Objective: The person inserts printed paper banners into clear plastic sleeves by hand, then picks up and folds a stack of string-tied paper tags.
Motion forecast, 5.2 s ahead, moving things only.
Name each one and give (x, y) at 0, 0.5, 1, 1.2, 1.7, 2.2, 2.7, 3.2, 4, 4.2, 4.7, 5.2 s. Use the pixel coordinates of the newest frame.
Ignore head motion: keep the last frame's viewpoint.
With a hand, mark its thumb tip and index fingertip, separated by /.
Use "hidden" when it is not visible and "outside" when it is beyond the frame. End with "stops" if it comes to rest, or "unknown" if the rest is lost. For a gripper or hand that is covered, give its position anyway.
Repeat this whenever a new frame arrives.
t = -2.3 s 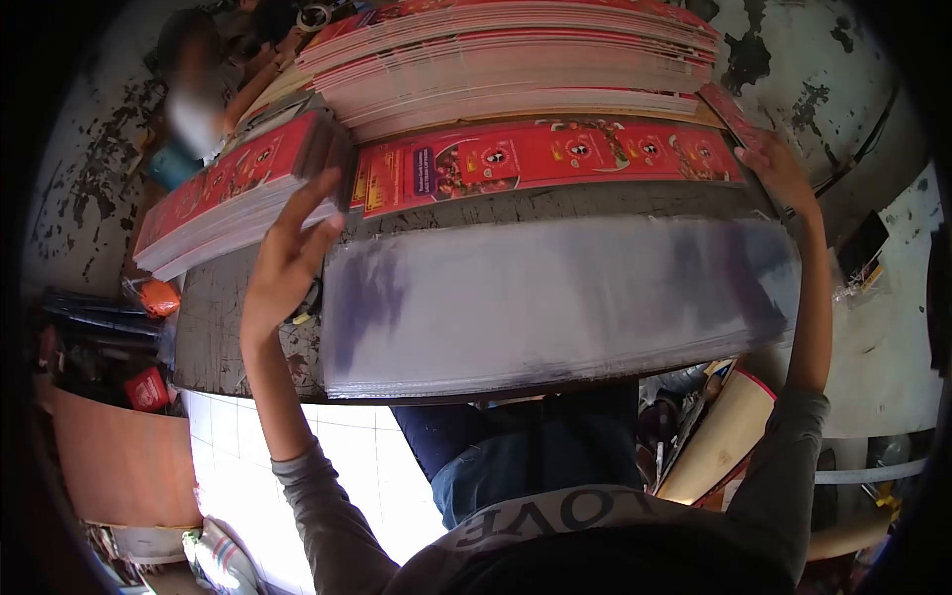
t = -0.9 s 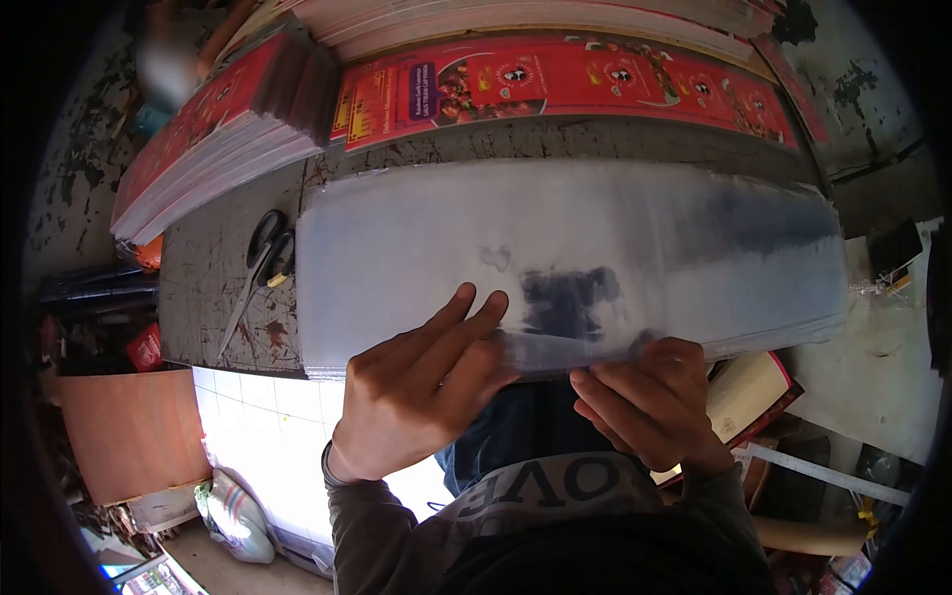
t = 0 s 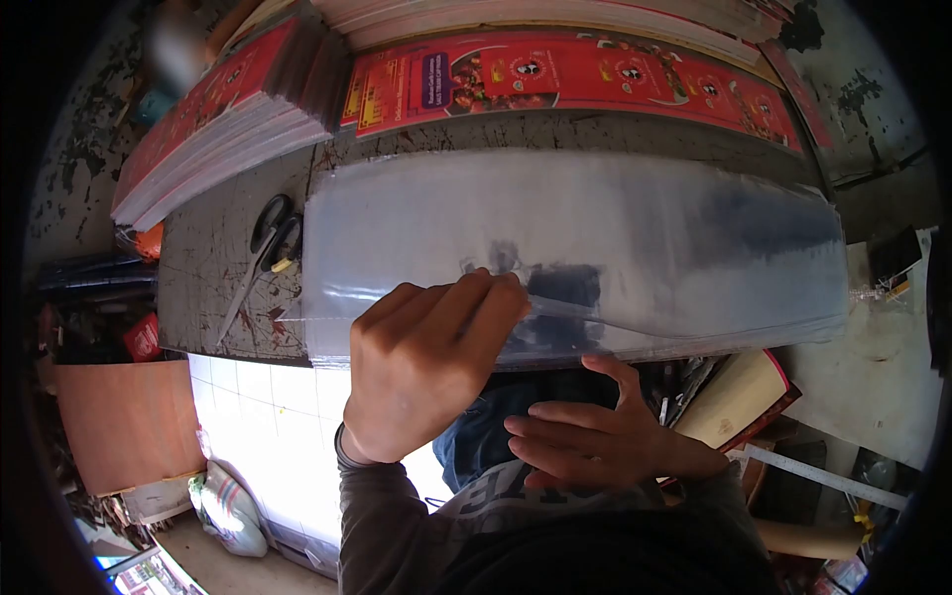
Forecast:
clear plastic sleeve: (577, 245) (588, 257) (608, 255) (610, 260) (588, 266) (597, 269) (613, 269) (625, 274) (619, 257) (610, 256) stops
left hand: (499, 312)/(499, 295) (503, 372)/(488, 325) (446, 369)/(398, 289) (442, 368)/(396, 291) (424, 361)/(400, 294) (399, 346)/(401, 301) (403, 349)/(391, 303) (402, 348)/(385, 301) (401, 338)/(382, 285) stops
right hand: (530, 465)/(527, 432) (607, 442)/(611, 416) (784, 338)/(780, 298) (792, 338)/(792, 298) (780, 336)/(789, 303) (776, 342)/(788, 308) (773, 341)/(781, 308) (768, 337)/(774, 303) (803, 385)/(771, 318) (856, 459)/(678, 411) (699, 26)/outside outside

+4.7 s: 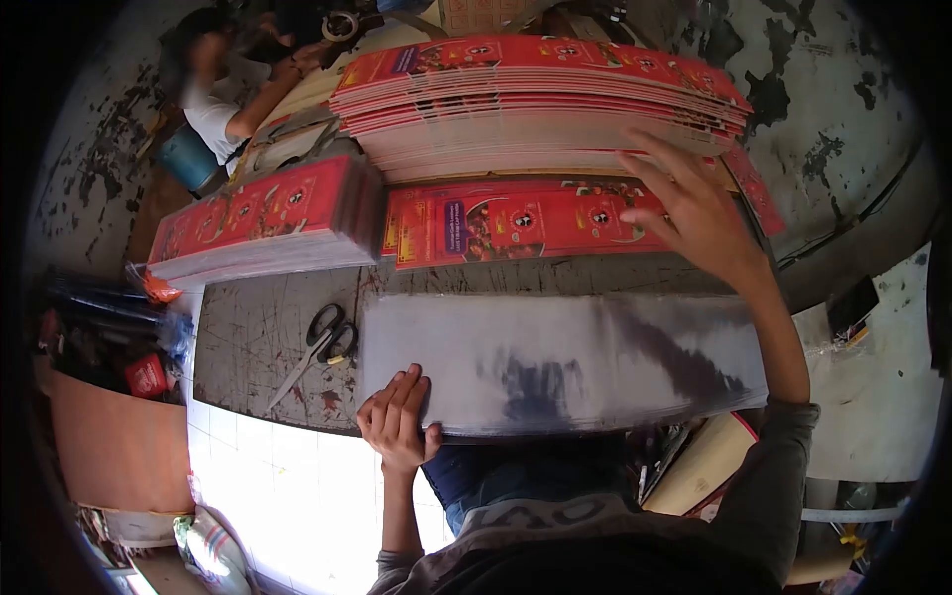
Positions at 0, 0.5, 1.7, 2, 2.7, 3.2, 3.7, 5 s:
red printed paper banner: (543, 51) (545, 51) (586, 356) (564, 358) (566, 353) (582, 328) (503, 240) (480, 254)
left hand: (434, 418)/(421, 381) (435, 419)/(423, 384) (340, 394)/(337, 353) (357, 373)/(344, 333) (359, 377)/(336, 334) (371, 359)/(334, 308) (437, 356)/(418, 310) (422, 370)/(407, 359)
right hand: (636, 217)/(624, 156) (624, 83)/(624, 64) (674, 401)/(672, 381) (682, 401)/(697, 348) (454, 502)/(441, 409) (697, 331)/(742, 291) (615, 234)/(655, 198) (516, 228)/(551, 220)

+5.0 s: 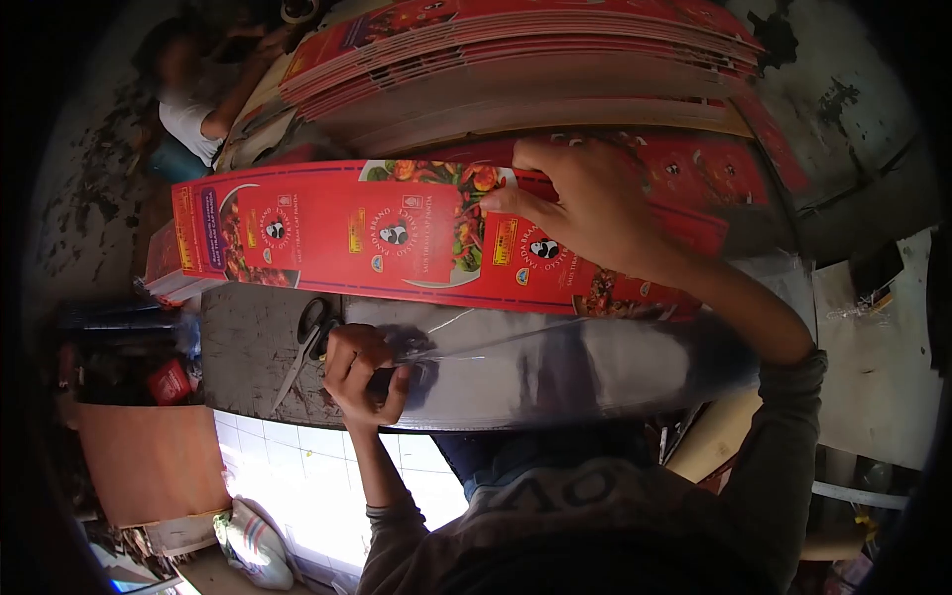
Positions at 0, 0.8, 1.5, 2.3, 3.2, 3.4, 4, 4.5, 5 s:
red printed paper banner: (454, 234) (538, 217) (597, 213) (626, 209) (675, 327) (663, 375) (653, 358) (649, 371) (639, 361)
clear plastic sleeve: (577, 354) (578, 356) (565, 362) (549, 367) stops
left hand: (406, 367)/(389, 356) (400, 359)/(383, 353) (399, 362)/(390, 345) (403, 364)/(392, 344) (255, 236)/(315, 167) (421, 160)/(477, 123) (500, 200)/(528, 158) (537, 256)/(547, 213) (520, 256)/(533, 206)
right hand: (487, 202)/(532, 186) (627, 156)/(674, 134) (728, 146)/(743, 119) (718, 158)/(726, 144) (793, 361)/(804, 340) (722, 439)/(722, 421) (695, 414)/(695, 405) (658, 396)/(682, 349) (601, 382)/(632, 330)

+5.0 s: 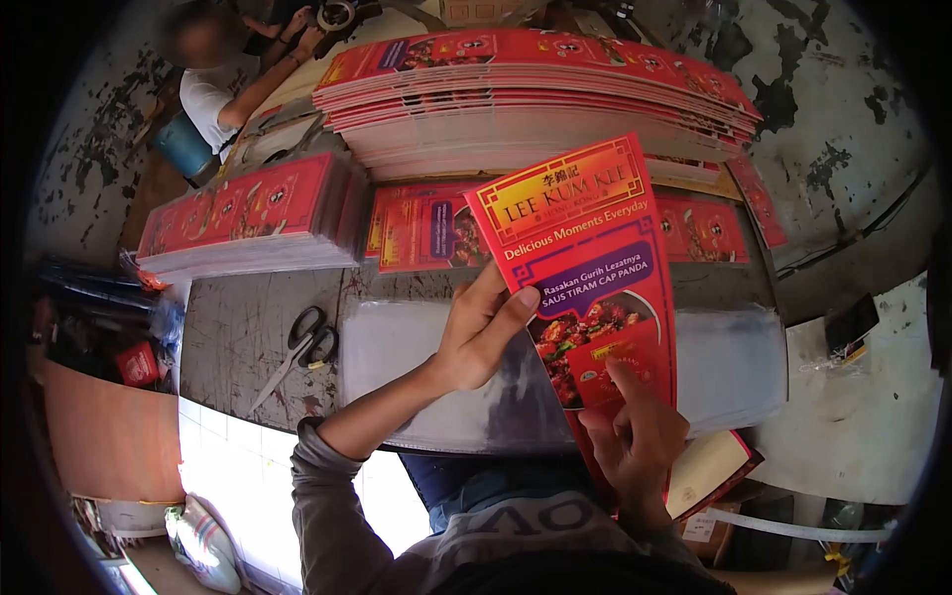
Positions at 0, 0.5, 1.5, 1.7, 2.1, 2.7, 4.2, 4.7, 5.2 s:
red printed paper banner: (625, 393) (623, 391) (613, 393) (611, 393) (617, 398) (608, 387) (595, 374) (592, 370) (591, 363)
left hand: (529, 292)/(544, 248) (529, 292)/(543, 248) (523, 292)/(538, 251) (522, 293)/(536, 251) (521, 289)/(533, 247) (499, 254)/(517, 222) (474, 230)/(492, 197) (471, 225)/(495, 205) (468, 228)/(487, 201)
right hand: (587, 411)/(619, 367) (595, 395)/(613, 363) (571, 396)/(596, 353) (569, 397)/(599, 354) (575, 394)/(595, 358) (583, 397)/(610, 361) (576, 401)/(596, 362) (753, 234)/(767, 215) (754, 217)/(779, 197)

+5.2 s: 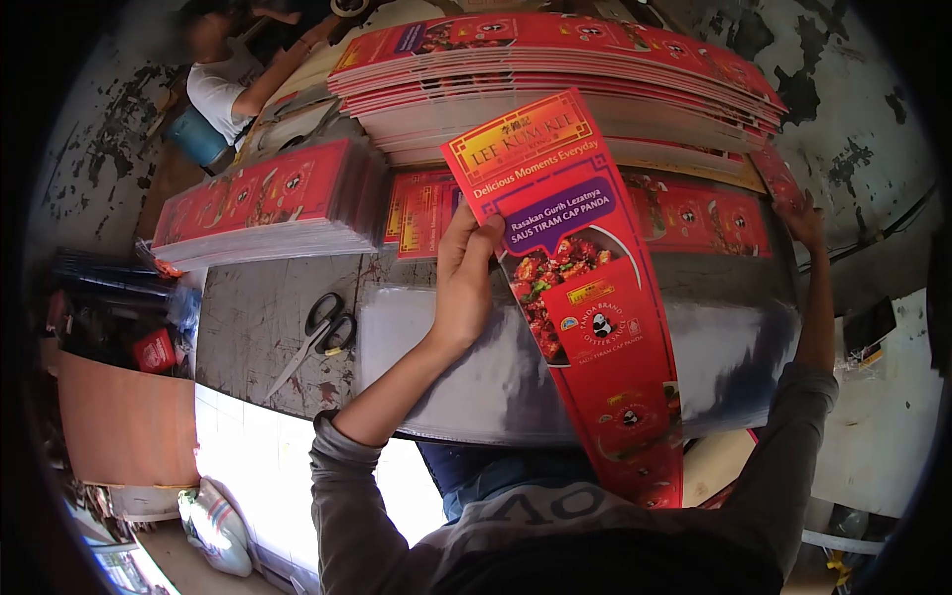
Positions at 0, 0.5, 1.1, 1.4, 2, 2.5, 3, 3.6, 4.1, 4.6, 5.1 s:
red printed paper banner: (613, 357) (609, 373) (607, 374) (595, 371) (591, 363) (583, 367) (545, 388) (557, 358) (561, 342) stops
sleeved red banner with white string: (779, 178) (827, 256) (746, 311) (688, 332) (689, 340) (685, 367) (604, 411) (579, 377) (579, 336) (584, 331) (575, 334)
left hand: (490, 216)/(509, 188) (494, 219)/(509, 180) (495, 215)/(523, 192) (479, 209)/(534, 198) (469, 206)/(520, 193) (453, 208)/(507, 188) (491, 255)/(482, 193) (506, 296)/(490, 223) (496, 297)/(479, 228) (497, 296)/(488, 228) (502, 304)/(493, 239)
right hand: (777, 211)/(802, 192) (848, 308)/(841, 293) (671, 507)/(748, 466) (639, 535)/(704, 506) (672, 522)/(704, 499) (684, 509)/(684, 510) (673, 508)/(690, 502) (647, 365)/(678, 321) (651, 363)/(674, 318) (648, 362)/(663, 334) (653, 359)/(662, 334)

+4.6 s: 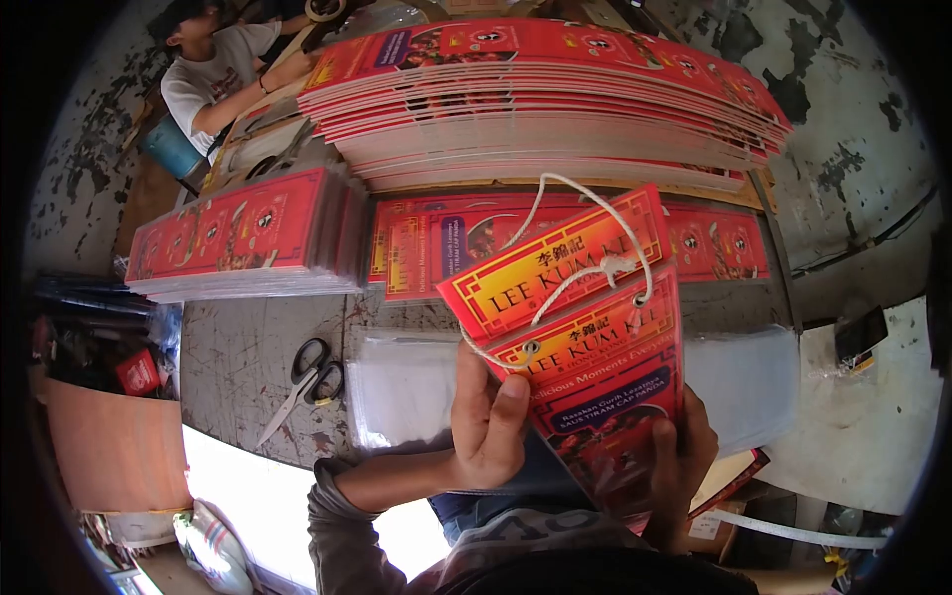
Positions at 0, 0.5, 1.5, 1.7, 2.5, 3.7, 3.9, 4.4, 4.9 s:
red printed paper banner: (583, 424) (577, 421) (571, 420) (577, 416) (577, 414) (575, 449) (572, 455) (563, 460) (562, 459)
left hand: (511, 381)/(497, 300) (514, 382)/(501, 308) (515, 369)/(486, 295) (513, 367)/(478, 294) (515, 362)/(478, 291) (514, 339)/(508, 275) (522, 335)/(513, 277) (497, 323)/(510, 280) unknown
right hand: (658, 417)/(672, 383) (664, 415)/(670, 382) (662, 410)/(666, 379) (660, 409)/(666, 379) (659, 409)/(665, 378) (654, 400)/(668, 381) (658, 397)/(670, 384) stops

